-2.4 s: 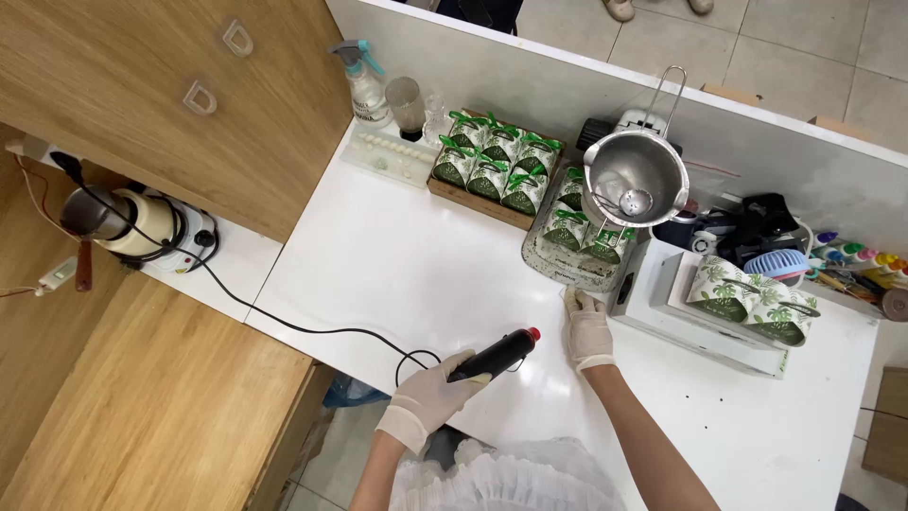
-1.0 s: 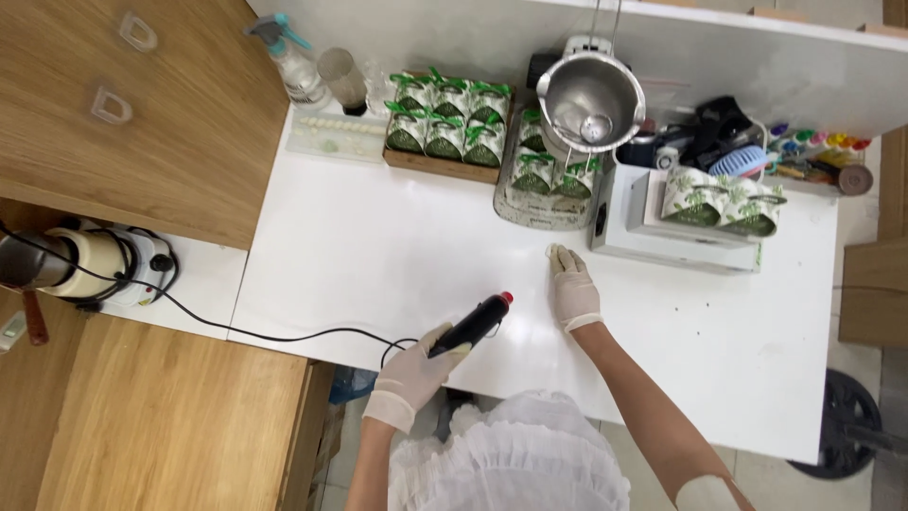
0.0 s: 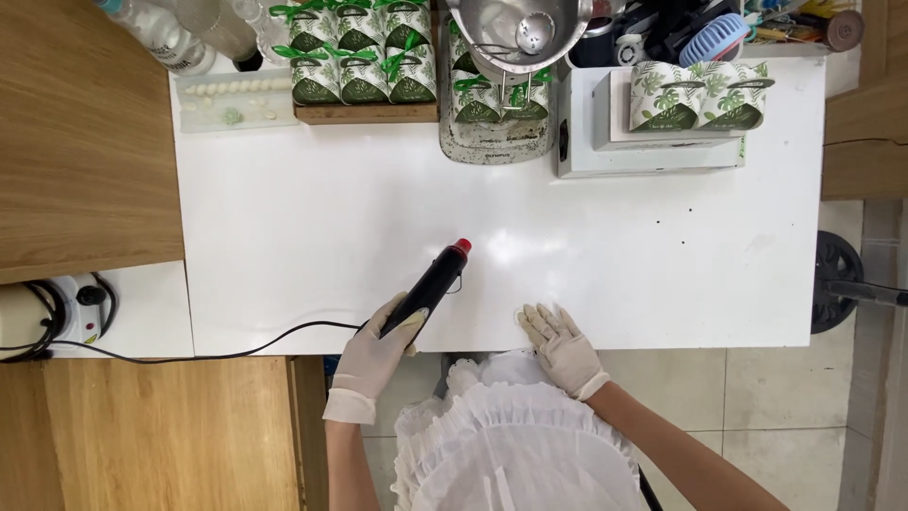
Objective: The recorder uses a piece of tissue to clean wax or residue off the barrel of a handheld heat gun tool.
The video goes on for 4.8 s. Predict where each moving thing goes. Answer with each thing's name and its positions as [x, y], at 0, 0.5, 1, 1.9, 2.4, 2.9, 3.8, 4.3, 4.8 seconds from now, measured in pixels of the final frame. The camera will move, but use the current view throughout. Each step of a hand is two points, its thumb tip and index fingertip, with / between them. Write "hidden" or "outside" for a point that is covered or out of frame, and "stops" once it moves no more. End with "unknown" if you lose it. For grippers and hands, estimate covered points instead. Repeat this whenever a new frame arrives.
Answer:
black heat gun with red nozzle: [427, 291] [418, 300] [412, 314] [412, 340] [419, 347] [428, 367] [474, 386] [489, 374] [496, 338]
small folded white tissue: [522, 318] [478, 173] [472, 191] [485, 324] [481, 310] [539, 315] [485, 407] [500, 382] [524, 385]
left hand: [421, 317]/[409, 300] [412, 330]/[401, 311] [407, 343]/[397, 325] [408, 366]/[399, 344] [409, 378]/[399, 350] [420, 395]/[411, 364] [478, 420]/[452, 389] [500, 400]/[466, 363] [497, 340]/[491, 324]
right hand: [538, 344]/[520, 312] [472, 201]/[478, 168] [471, 215]/[469, 182] [501, 347]/[484, 322] [494, 337]/[480, 308] [539, 341]/[540, 312] [491, 416]/[482, 404] [499, 389]/[486, 363] [519, 390]/[497, 360]

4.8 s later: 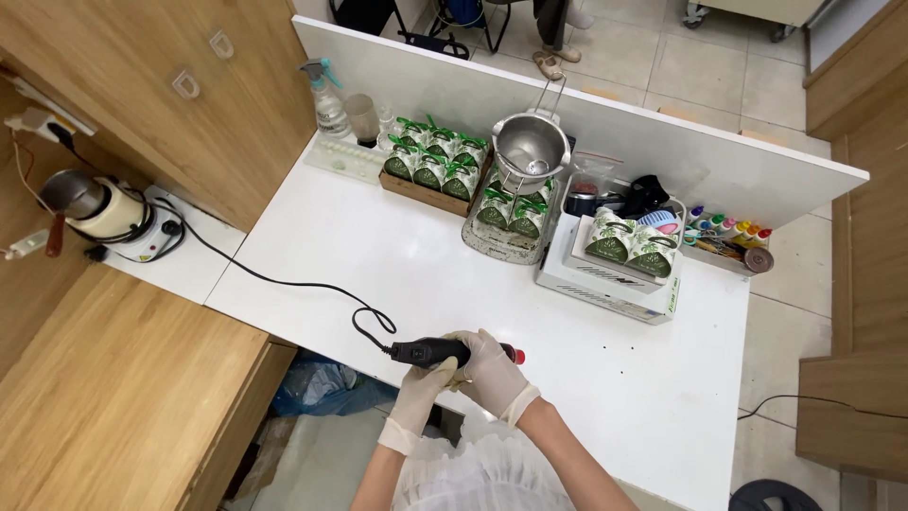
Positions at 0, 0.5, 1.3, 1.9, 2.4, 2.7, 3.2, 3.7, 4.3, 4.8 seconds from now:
black heat gun with red nozzle: [451, 352] [447, 329] [434, 315] [434, 319] [430, 348] [428, 366] [420, 356] [427, 353] [429, 344] [475, 354]
small folded white tissue: [458, 380] [509, 335] [711, 347] [635, 384] [558, 402] [581, 415] [596, 426] [604, 426] [602, 422] [591, 419]
left hand: [451, 367]/[451, 357] [436, 322]/[445, 309] [436, 315]/[436, 301] [437, 316]/[438, 304] [431, 344]/[432, 332] [426, 363]/[426, 348] [420, 352]/[416, 340] [427, 345]/[422, 336] [432, 341]/[423, 325] [483, 356]/[470, 336]
right hand: [452, 385]/[446, 349] [513, 349]/[505, 333] [701, 353]/[718, 355] [627, 378]/[637, 390] [558, 406]/[561, 399] [582, 422]/[587, 413] [596, 428]/[602, 423] [602, 424]/[610, 421] [602, 420]/[607, 417] [591, 424]/[596, 419]

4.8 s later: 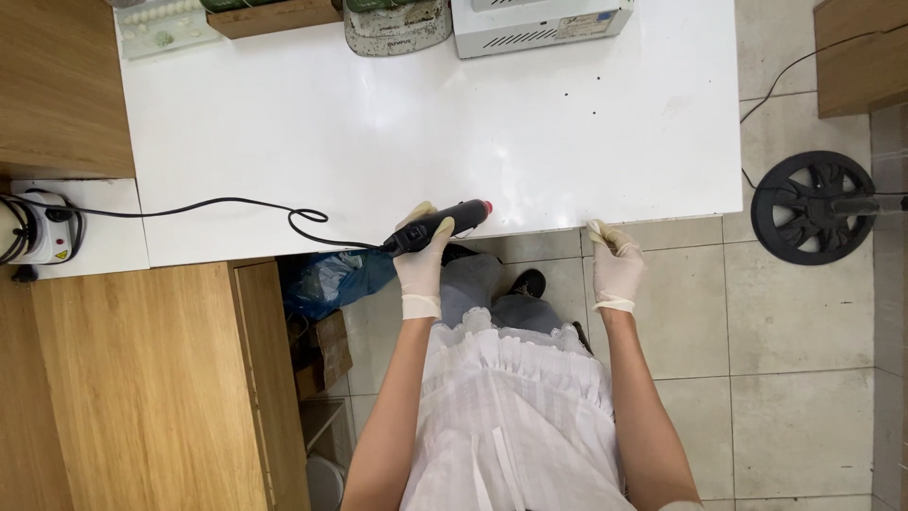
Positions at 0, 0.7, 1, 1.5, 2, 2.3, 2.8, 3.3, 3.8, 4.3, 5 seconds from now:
black heat gun with red nozzle: [441, 226] [420, 184] [379, 155] [381, 175] [381, 144] [382, 128] [356, 188] [357, 216] [353, 224] [339, 234] [327, 242]
small folded white tissue: [593, 227] [588, 236] [564, 231] [524, 245] [463, 234] [470, 223] [468, 201] [445, 165] [460, 112] [452, 214] [441, 161]
left hand: [450, 224]/[428, 208] [429, 178]/[412, 163] [393, 150]/[375, 138] [390, 174]/[377, 157] [393, 139]/[376, 120] [394, 125]/[374, 110] [367, 184]/[342, 173] [369, 216]/[341, 210] [364, 221]/[333, 213] [350, 228]/[320, 222] [340, 238]/[309, 232]
right hand: [594, 233]/[599, 225] [589, 240]/[595, 231] [565, 237]/[569, 227] [525, 253]/[532, 241] [467, 244]/[462, 230] [477, 236]/[469, 222] [484, 214]/[462, 198] [452, 175]/[432, 162] [474, 121]/[454, 103] [474, 213]/[442, 210] [453, 170]/[430, 158]

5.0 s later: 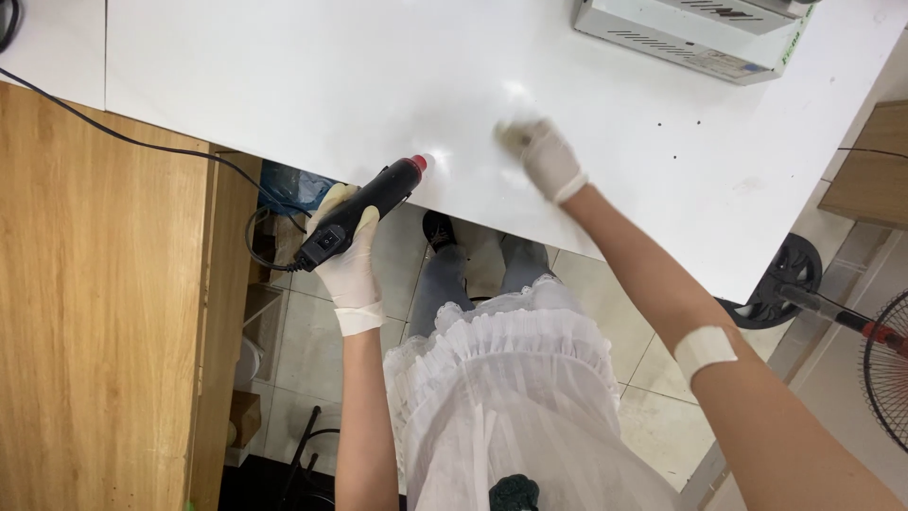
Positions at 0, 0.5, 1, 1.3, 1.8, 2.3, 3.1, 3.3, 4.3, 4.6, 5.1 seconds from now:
black heat gun with red nozzle: [362, 212] [357, 215] [361, 218] [376, 213] [418, 207] [478, 237] [504, 239] [511, 239] [514, 239] [512, 239] [508, 230]
small folded white tissue: [504, 135] [476, 198] [501, 209] [610, 91] [577, 184] [595, 127] [589, 135] [587, 138] [587, 140] [587, 139] [585, 153]
left hand: [379, 211]/[344, 191] [372, 215]/[337, 195] [376, 218]/[341, 195] [393, 219]/[357, 198] [434, 214]/[404, 189] [492, 244]/[475, 215] [514, 240]/[503, 212] [518, 241]/[506, 214] [525, 242]/[512, 216] [521, 242]/[508, 214] [517, 231]/[503, 204]
right hand: [512, 150]/[493, 127] [502, 209]/[467, 195] [528, 218]/[494, 202] [616, 85]/[610, 99] [584, 195]/[574, 176] [594, 130]/[601, 134] [591, 134]/[596, 143] [590, 136]/[595, 146] [589, 141]/[588, 138] [589, 135]/[595, 149] [588, 149]/[594, 161]

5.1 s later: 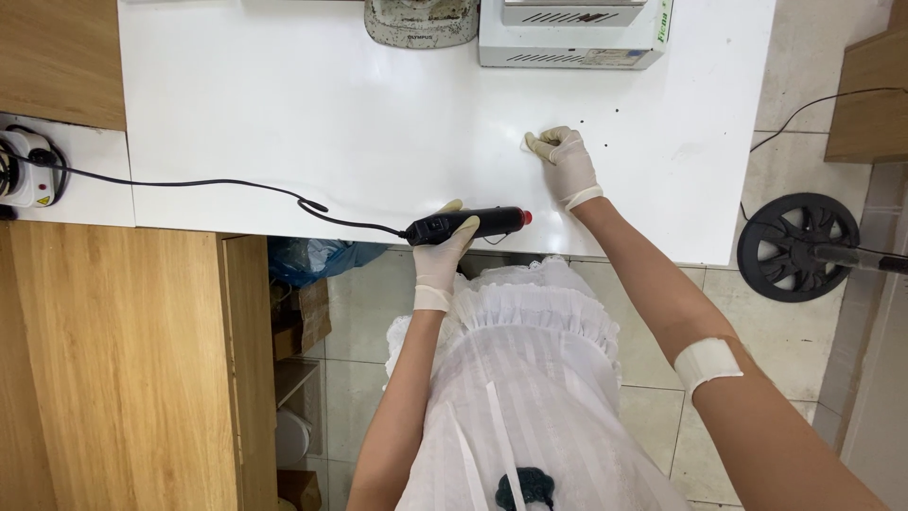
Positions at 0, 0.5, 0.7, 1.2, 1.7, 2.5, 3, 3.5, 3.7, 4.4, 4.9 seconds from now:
black heat gun with red nozzle: [468, 224] [454, 205] [448, 197] [458, 158] [466, 131] [413, 148] [429, 137] [435, 140] [438, 147] [435, 157] [442, 171]
small folded white tissue: [528, 143] [519, 219] [517, 255] [519, 253] [518, 254] [522, 64] [540, 102] [536, 227] [591, 96] [640, 89] [511, 227]
left hand: [474, 222]/[460, 203] [461, 203]/[445, 184] [454, 194]/[438, 175] [465, 153]/[442, 136] [474, 123]/[451, 109] [417, 148]/[394, 133] [435, 135]/[412, 118] [440, 140]/[419, 122] [443, 143]/[423, 126] [440, 156]/[421, 137] [447, 171]/[429, 148]
right hand: [528, 139]/[539, 149] [525, 230]/[518, 219] [532, 266]/[518, 252] [530, 264]/[520, 253] [531, 265]/[518, 251] [520, 66]/[528, 72] [545, 109]/[537, 99] [570, 239]/[536, 221] [590, 99]/[591, 91] [633, 84]/[642, 96] [526, 247]/[509, 221]

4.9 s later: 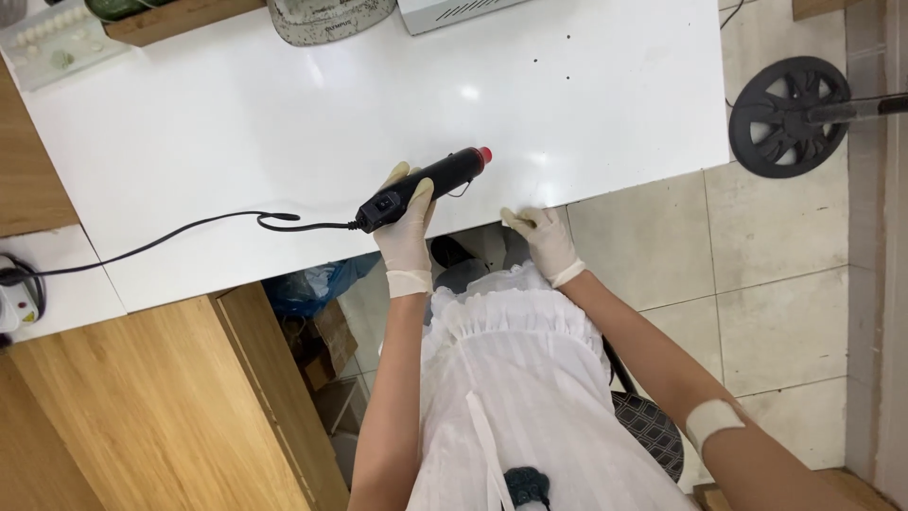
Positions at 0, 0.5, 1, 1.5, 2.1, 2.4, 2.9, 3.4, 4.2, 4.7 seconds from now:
black heat gun with red nozzle: [423, 187] [407, 217] [449, 217] [458, 208] [457, 181] [452, 161] [453, 138] [448, 143] [419, 151] [429, 156]
small folded white tissue: [506, 217] [535, 232] [549, 228] [556, 192] [598, 10] [567, 75] [576, 51] [549, 125] [504, 138] [571, 115]
left hand: [428, 186]/[404, 167] [419, 213]/[398, 195] [455, 213]/[439, 196] [459, 204]/[444, 188] [450, 180]/[435, 165] [448, 161]/[431, 147] [448, 138]/[428, 124] [443, 143]/[427, 127] [412, 151]/[402, 132] [418, 155]/[411, 138]
right hand: [526, 232]/[503, 212] [548, 246]/[537, 225] [560, 240]/[551, 220] [566, 206]/[559, 184] [593, 15]/[600, 18] [567, 84]/[570, 79] [574, 42]/[576, 69] [554, 131]/[548, 115] [510, 145]/[504, 134] [574, 116]/[581, 121]

